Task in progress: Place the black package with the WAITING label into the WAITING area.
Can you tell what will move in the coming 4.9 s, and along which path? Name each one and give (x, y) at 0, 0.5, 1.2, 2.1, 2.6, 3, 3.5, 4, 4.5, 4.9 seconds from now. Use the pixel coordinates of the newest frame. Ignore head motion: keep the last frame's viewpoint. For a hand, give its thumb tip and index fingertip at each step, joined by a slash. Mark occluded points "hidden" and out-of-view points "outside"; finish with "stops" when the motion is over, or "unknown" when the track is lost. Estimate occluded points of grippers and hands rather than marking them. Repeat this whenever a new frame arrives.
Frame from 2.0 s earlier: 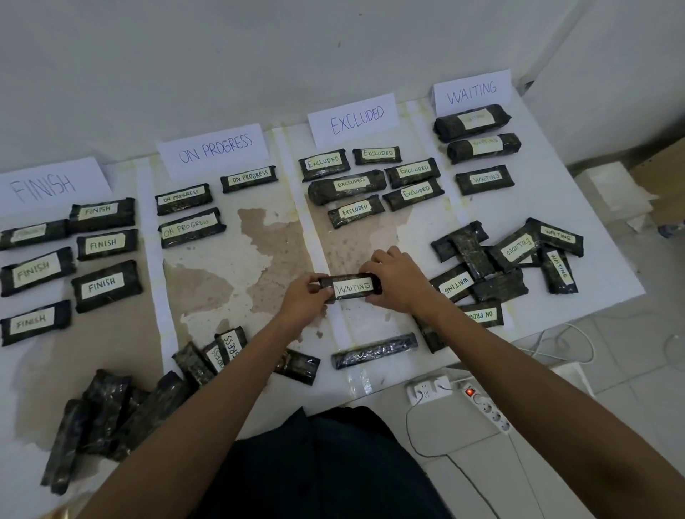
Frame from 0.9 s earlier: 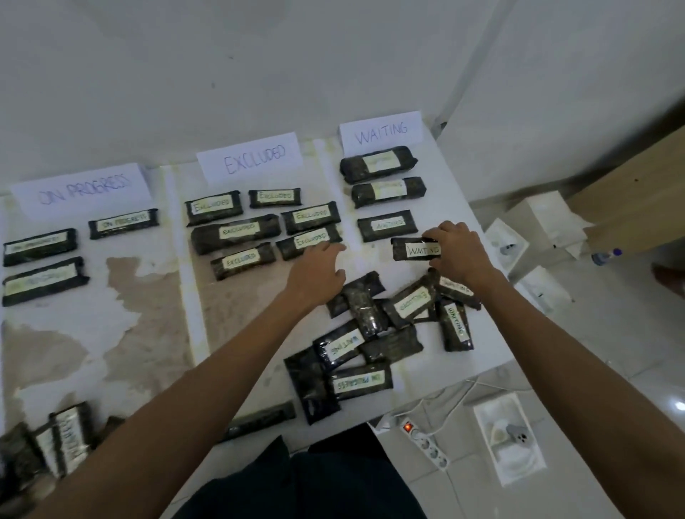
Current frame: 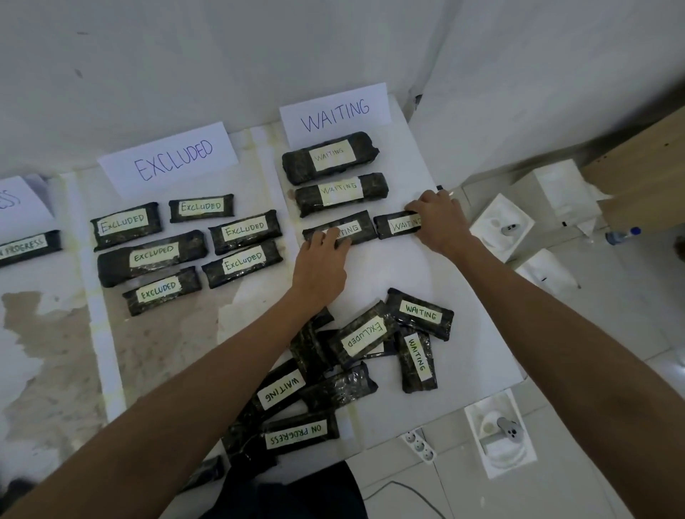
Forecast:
black package with WAITING label: (402, 223) (409, 215) (409, 215) (409, 215) (409, 215) (409, 215) (401, 219) (399, 206) stops
black package with WAITING label: (420, 312) (420, 312) (416, 310) (411, 244) (409, 245) (409, 245) (409, 245) (408, 245) (402, 233) (408, 231)
left hand: (335, 269)/(342, 241) (338, 294)/(345, 271) (334, 312)/(339, 288) (334, 256)/(340, 230) (316, 208)/(311, 184) (316, 199)/(314, 179) (332, 246)/(339, 229) (325, 237)/(335, 221) (333, 243)/(337, 220) (331, 295)/(339, 277)
right hand: (419, 222)/(409, 207) (416, 283)/(400, 255) (417, 326)/(407, 290) (418, 251)/(402, 224) (386, 200)/(380, 180) (383, 184)/(376, 168) (411, 224)/(394, 209) (399, 238)/(390, 215) (412, 244)/(391, 228) (390, 323)/(362, 283)

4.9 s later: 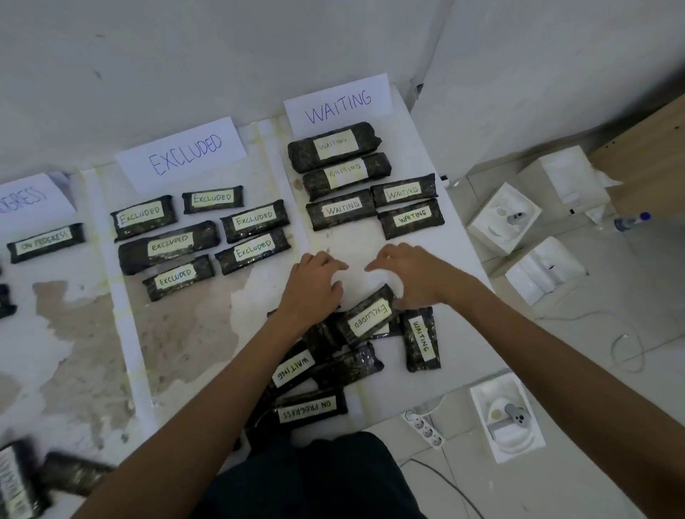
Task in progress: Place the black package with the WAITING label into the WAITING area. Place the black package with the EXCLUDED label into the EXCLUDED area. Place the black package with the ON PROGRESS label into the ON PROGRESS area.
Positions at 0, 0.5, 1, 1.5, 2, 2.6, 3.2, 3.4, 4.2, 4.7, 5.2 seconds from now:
black package with EXCLUDED label: (368, 317) (361, 315) (275, 325) (216, 306) (196, 300) (190, 292) stops
black package with ON PROGRESS label: (313, 327) (313, 327) (313, 327) (313, 327) (313, 327) (313, 327) (313, 327) (313, 327) (316, 326) (267, 321) (231, 339)
left hand: (337, 279)/(344, 262) (328, 330)/(314, 300) (255, 319)/(270, 309) (223, 331)/(206, 287) (188, 329)/(188, 286) (198, 292)/(173, 260) (191, 280)/(171, 251) (200, 299)/(182, 266) (202, 319)/(196, 290) (244, 352)/(250, 338) (208, 353)/(218, 344)
right hand: (394, 305)/(367, 267) (379, 332)/(367, 295) (286, 309)/(291, 283) (236, 291)/(238, 290) (245, 254)/(241, 244) (249, 257)/(241, 227) (245, 246)/(234, 217) (248, 253)/(234, 225) (295, 332)/(299, 302) (269, 316)/(266, 291) (233, 330)/(236, 301)

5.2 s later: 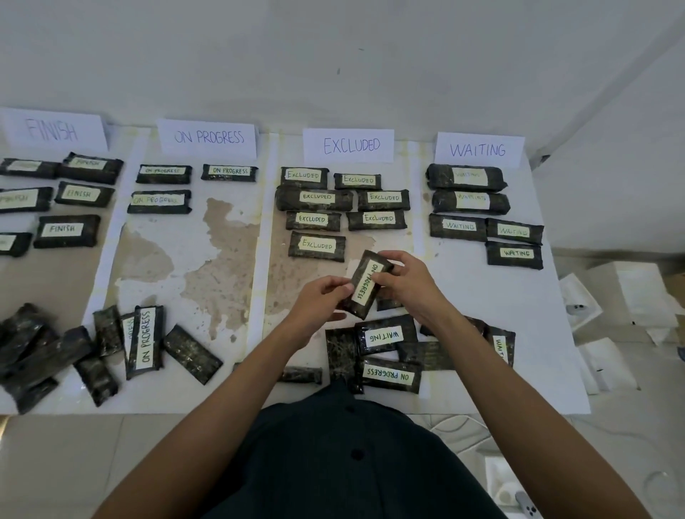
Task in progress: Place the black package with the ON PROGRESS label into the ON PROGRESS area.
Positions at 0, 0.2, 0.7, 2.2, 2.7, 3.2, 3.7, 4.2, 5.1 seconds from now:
black package with ON PROGRESS label: (366, 284) (347, 280) (266, 240) (224, 193) stops
black package with ON PROGRESS label: (147, 338) (147, 338) (147, 338) (147, 338) (145, 337) (145, 324) (141, 286) (214, 228) (200, 228)
left hand: (349, 286)/(355, 284) (340, 280)/(341, 273) (265, 247)/(260, 240) (170, 222)/(168, 201) (137, 326)/(139, 301) (157, 344)/(139, 309) (137, 303)/(139, 266) (156, 271)/(158, 249) (144, 366)/(125, 347)
right hand: (371, 277)/(376, 258) (350, 270)/(358, 245) (274, 258)/(272, 232) (231, 211)/(224, 196) (178, 320)/(174, 302) (157, 306)/(160, 304) (160, 293)/(152, 266) (231, 239)/(233, 218) (134, 346)/(127, 309)

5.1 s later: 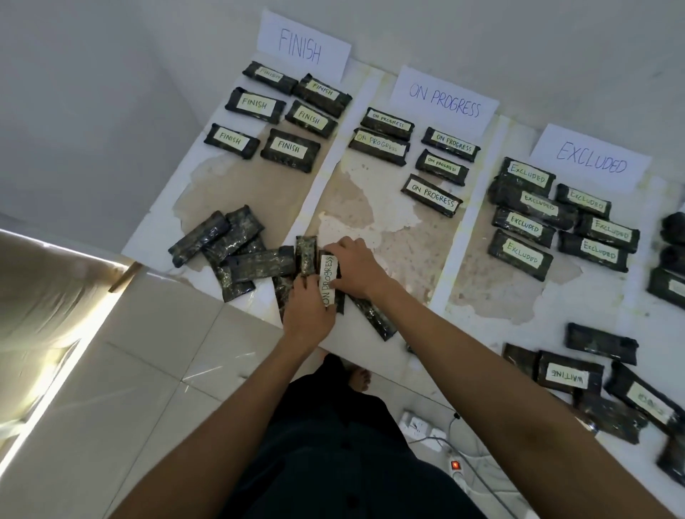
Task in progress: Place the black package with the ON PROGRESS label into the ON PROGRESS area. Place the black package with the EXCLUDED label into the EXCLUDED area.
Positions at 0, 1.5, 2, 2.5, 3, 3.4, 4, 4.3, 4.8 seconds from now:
black package with ON PROGRESS label: (330, 280) (375, 169) stops
black package with ON PROGRESS label: (374, 316) (374, 316) (374, 316) (365, 302) (384, 289) (377, 281) (421, 218) stops
left hand: (333, 304)/(318, 280) (358, 180)/(373, 156) (365, 197)/(374, 180) (350, 295)/(351, 276) (363, 305)/(367, 292) (345, 273)/(361, 268) (390, 227)/(390, 203) (391, 221)/(392, 197) (291, 272)/(301, 242)
right hand: (329, 283)/(328, 245) (452, 202)/(439, 190) (427, 221)/(420, 199) (362, 315)/(373, 292) (378, 291)/(379, 281) (390, 288)/(404, 252) (433, 233)/(440, 217) (437, 221)/(441, 209) (356, 249)/(352, 227)

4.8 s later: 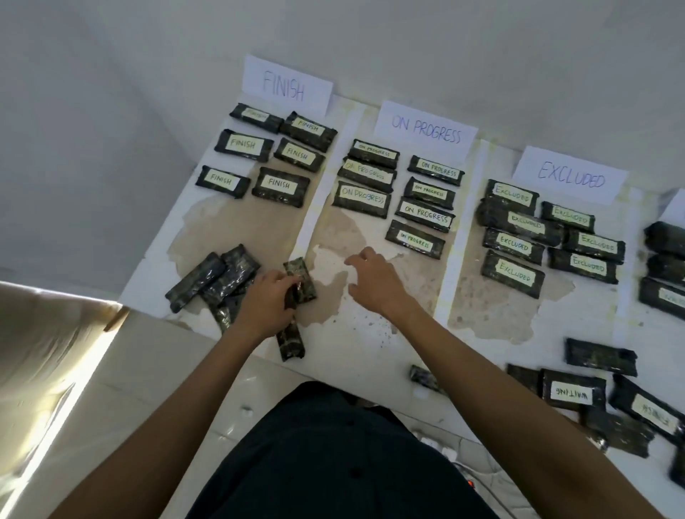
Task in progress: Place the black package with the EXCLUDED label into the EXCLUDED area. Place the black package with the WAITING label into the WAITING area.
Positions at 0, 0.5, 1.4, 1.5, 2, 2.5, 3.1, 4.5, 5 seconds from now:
black package with EXCLUDED label: (268, 296) (270, 286) (328, 282) (354, 273) (476, 305) (576, 296) (580, 291) stops
black package with WAITING label: (600, 356) (600, 356) (600, 356) (600, 356) (600, 356) (600, 356) (600, 356) (588, 336) (644, 328)
left hand: (290, 309)/(297, 278) (265, 268)/(258, 247) (338, 262)/(338, 251) (352, 269)/(352, 259) (467, 295)/(479, 291) (514, 280)/(528, 268) (510, 284)/(520, 271) (590, 306)/(582, 301) (646, 331)/(649, 307)
right hand: (352, 281)/(347, 259) (310, 292)/(310, 275) (346, 260)/(346, 251) (374, 260)/(374, 254) (491, 331)/(492, 299) (584, 318)/(595, 292) (599, 310)/(599, 282) (604, 339)/(603, 328) (643, 338)/(638, 336)

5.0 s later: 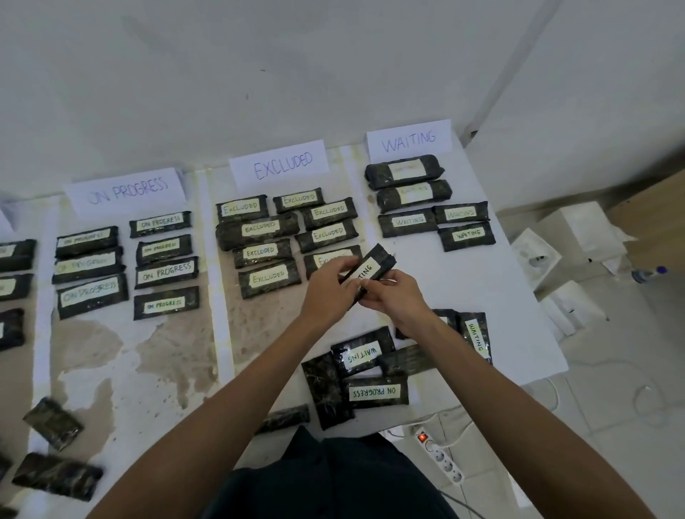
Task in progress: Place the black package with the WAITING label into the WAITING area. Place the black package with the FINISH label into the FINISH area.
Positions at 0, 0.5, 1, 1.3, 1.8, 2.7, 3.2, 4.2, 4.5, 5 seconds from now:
black package with WAITING label: (364, 273) (405, 245) (414, 244) (412, 246) (412, 246) (412, 246) (412, 246) hidden hidden hidden
black package with FINISH label: (437, 322) (437, 322) (437, 322) (437, 322) (413, 301) (203, 319) (35, 380) outside outside outside
left hand: (358, 277)/(356, 255) (394, 260)/(404, 232) (404, 257)/(413, 229) (400, 275)/(409, 259) (393, 308)/(387, 288) (222, 337)/(194, 298) (39, 403)/(40, 353) outside outside outside
right hand: (363, 283)/(368, 280) (419, 250)/(436, 244) (433, 260)/(441, 240) (437, 313)/(426, 287) (424, 310)/(428, 302) (223, 314)/(226, 305) (56, 346)/(76, 326) outside outside outside

